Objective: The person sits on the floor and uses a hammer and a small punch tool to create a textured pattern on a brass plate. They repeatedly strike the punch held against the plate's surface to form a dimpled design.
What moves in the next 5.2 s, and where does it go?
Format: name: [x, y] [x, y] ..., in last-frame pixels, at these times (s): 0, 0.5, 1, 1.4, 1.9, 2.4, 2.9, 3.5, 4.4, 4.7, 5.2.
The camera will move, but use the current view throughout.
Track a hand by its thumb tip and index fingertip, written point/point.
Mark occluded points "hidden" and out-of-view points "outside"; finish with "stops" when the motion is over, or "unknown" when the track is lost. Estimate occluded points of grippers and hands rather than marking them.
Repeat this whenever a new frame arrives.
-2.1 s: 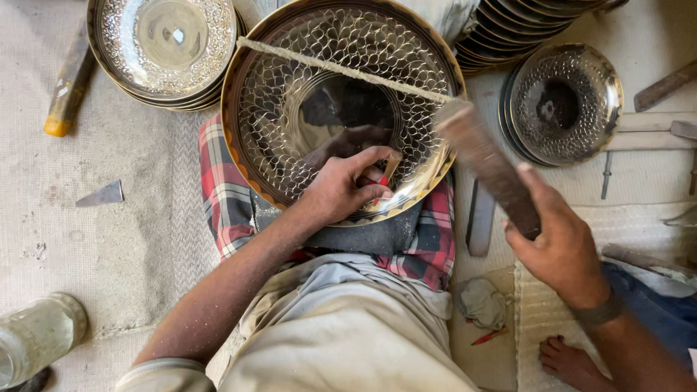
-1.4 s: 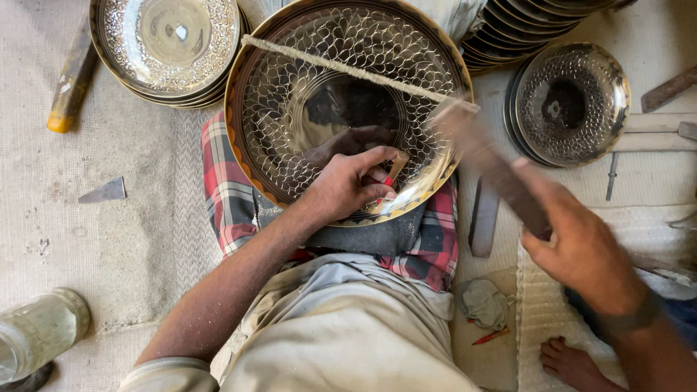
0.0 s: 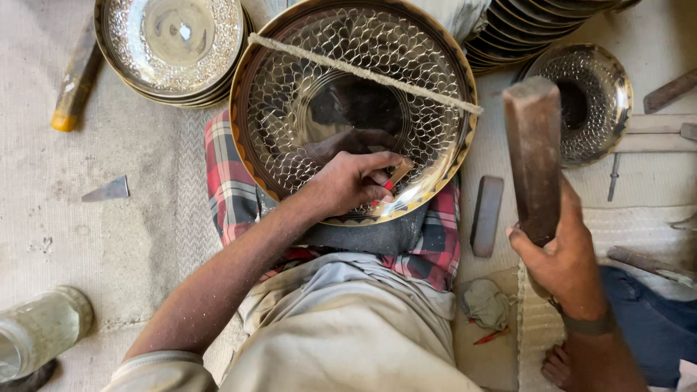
wooden mallet stick: [536, 180] [486, 211] [543, 195] [510, 190] [514, 190] [496, 209] [496, 210] [486, 213] [494, 201] [530, 202] [463, 217]
small punch with red band: [392, 182] [393, 182] [390, 181] [391, 182] [391, 185] [392, 187] [391, 186] [386, 184] [383, 189] stops
left hand: [385, 198]/[400, 159] [384, 197]/[402, 160] [384, 199]/[397, 160] [383, 198]/[398, 160] [385, 201]/[401, 163] [384, 202]/[402, 166] [380, 204]/[399, 170] [377, 200]/[393, 164] [377, 203]/[393, 172] stops
right hand: [511, 228]/[553, 164] [503, 256]/[501, 193] [500, 231]/[520, 187] [499, 235]/[513, 184] [495, 234]/[510, 194] [486, 244]/[499, 199] [489, 246]/[507, 207] [488, 250]/[503, 203] [480, 240]/[500, 195] [481, 233]/[513, 193] [481, 250]/[487, 205]

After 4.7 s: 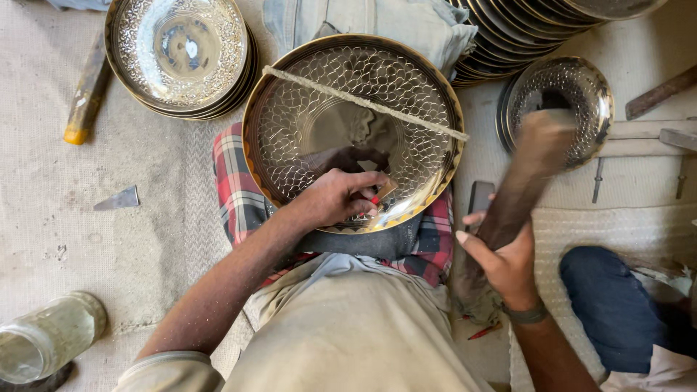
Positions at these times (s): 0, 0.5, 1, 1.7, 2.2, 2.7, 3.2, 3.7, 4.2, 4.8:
wooden mallet stick: [514, 204] [453, 218] [456, 219] [500, 210] [472, 189] [506, 159] [510, 163] [493, 170] [477, 184] [511, 181]
small punch with red band: [378, 197] [377, 197] [379, 196] [357, 153] [379, 157] [386, 156] [386, 157] [382, 159] stops
left hand: [373, 212]/[386, 180] [373, 211]/[387, 177] [371, 210]/[389, 177] [367, 164]/[366, 132] [382, 173]/[384, 134] [385, 173]/[389, 132] [385, 173]/[392, 135] [382, 177]/[389, 138] [384, 175]/[398, 135] [384, 177]/[396, 138]
right hand: [469, 233]/[498, 195] [470, 249]/[475, 207] [471, 258]/[480, 211] [464, 240]/[487, 219] [468, 220]/[492, 171] [498, 202]/[526, 146] [493, 207]/[516, 154] [497, 209]/[521, 153] [501, 216]/[506, 171] [488, 219]/[511, 177]

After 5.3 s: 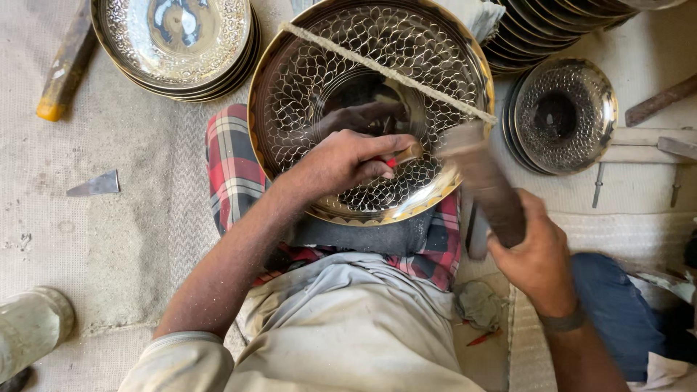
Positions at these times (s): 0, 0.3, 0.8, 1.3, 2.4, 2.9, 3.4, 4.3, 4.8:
wooden mallet stick: [492, 196] [478, 197] [474, 196] [523, 169] [586, 157] [577, 162] [507, 199] [463, 209] [466, 207]
small punch with red band: [396, 160] [395, 160] [395, 160] [392, 156] [391, 158] [388, 162] [374, 134] [398, 178] [397, 180]
left hand: [393, 174]/[418, 136] [389, 174]/[416, 140] [391, 174]/[415, 136] [391, 174]/[405, 132] [387, 179]/[404, 138] [385, 180]/[406, 143] [375, 154]/[381, 108] [389, 192]/[420, 165] [389, 190]/[420, 165]
right hand: [492, 230]/[517, 185] [494, 235]/[507, 193] [490, 240]/[509, 193] [493, 203]/[519, 160] [508, 201]/[544, 165] [493, 210]/[516, 184] [480, 233]/[501, 197] [463, 239]/[484, 206] [474, 241]/[491, 210]

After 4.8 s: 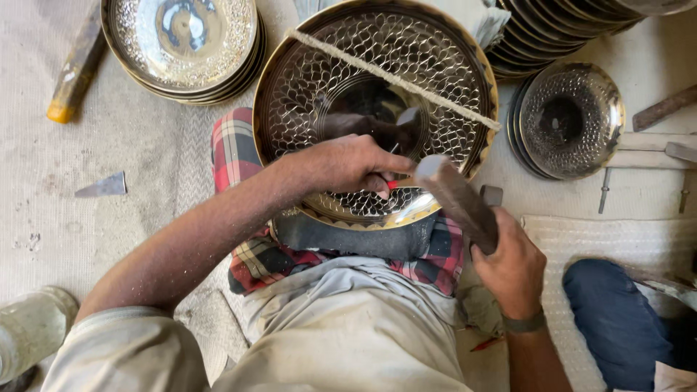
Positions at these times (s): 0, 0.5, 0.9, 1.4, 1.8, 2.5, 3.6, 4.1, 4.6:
wooden mallet stick: [468, 212] [510, 221] [526, 218] [465, 221] [457, 217] [477, 223] [505, 207] [457, 211] [514, 210]
left hand: [390, 194]/[421, 170] [386, 198]/[419, 172] [387, 196]/[422, 170] [389, 194]/[421, 173] [387, 188]/[415, 182] [380, 197]/[408, 163] [382, 188]/[413, 167] stops
right hand: [476, 247]/[493, 216] [475, 240]/[503, 218] [473, 244]/[499, 213] [464, 249]/[485, 218] [463, 250]/[482, 220] [461, 250]/[484, 218] [477, 234]/[500, 208] [466, 242]/[483, 208] [469, 232]/[490, 220]

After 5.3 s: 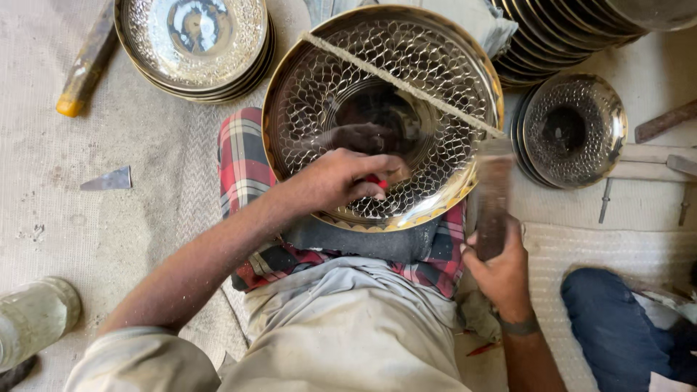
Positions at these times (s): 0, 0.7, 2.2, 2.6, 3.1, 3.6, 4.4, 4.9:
wooden mallet stick: [491, 216] [465, 226] [508, 235] [481, 233] [500, 244] [441, 181] [458, 130] [458, 134]
small punch with red band: [388, 181] [394, 196] [396, 196] [395, 198] [353, 159] [341, 185] stops
left hand: [385, 199]/[405, 169] [384, 207]/[416, 182] [384, 204]/[416, 185] [383, 207]/[414, 189] [361, 174]/[356, 135] [351, 197]/[337, 167] stops
right hand: [465, 246]/[489, 215] [467, 254]/[486, 223] [471, 256]/[492, 239] [467, 263]/[486, 234] [466, 264]/[498, 237] [460, 213]/[453, 151] [460, 177]/[460, 117] [461, 180]/[460, 123]

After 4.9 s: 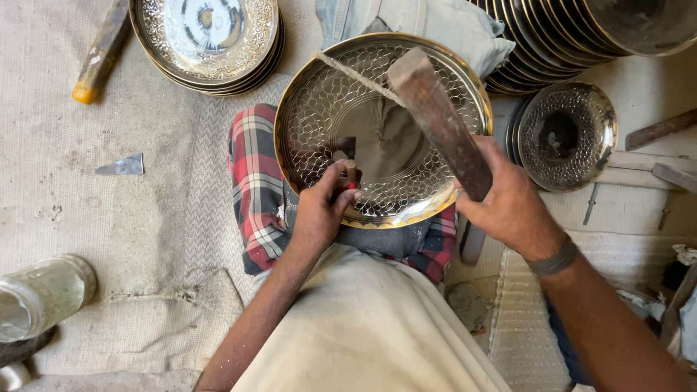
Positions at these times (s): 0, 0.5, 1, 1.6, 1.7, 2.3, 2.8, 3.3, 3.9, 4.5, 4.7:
wooden mallet stick: [457, 149] [472, 192] [449, 165] [451, 139] [468, 178] [430, 156] [434, 164] [427, 149] [436, 164] [436, 160] [470, 184]
right hand: [457, 190]/[460, 139] [476, 204]/[452, 155] [460, 201]/[465, 141] [454, 183]/[458, 139] [472, 188]/[444, 145] [451, 177]/[439, 134] [453, 189]/[437, 137] [458, 181]/[446, 126] [462, 187]/[448, 136] [462, 191]/[447, 142] [471, 191]/[447, 146]

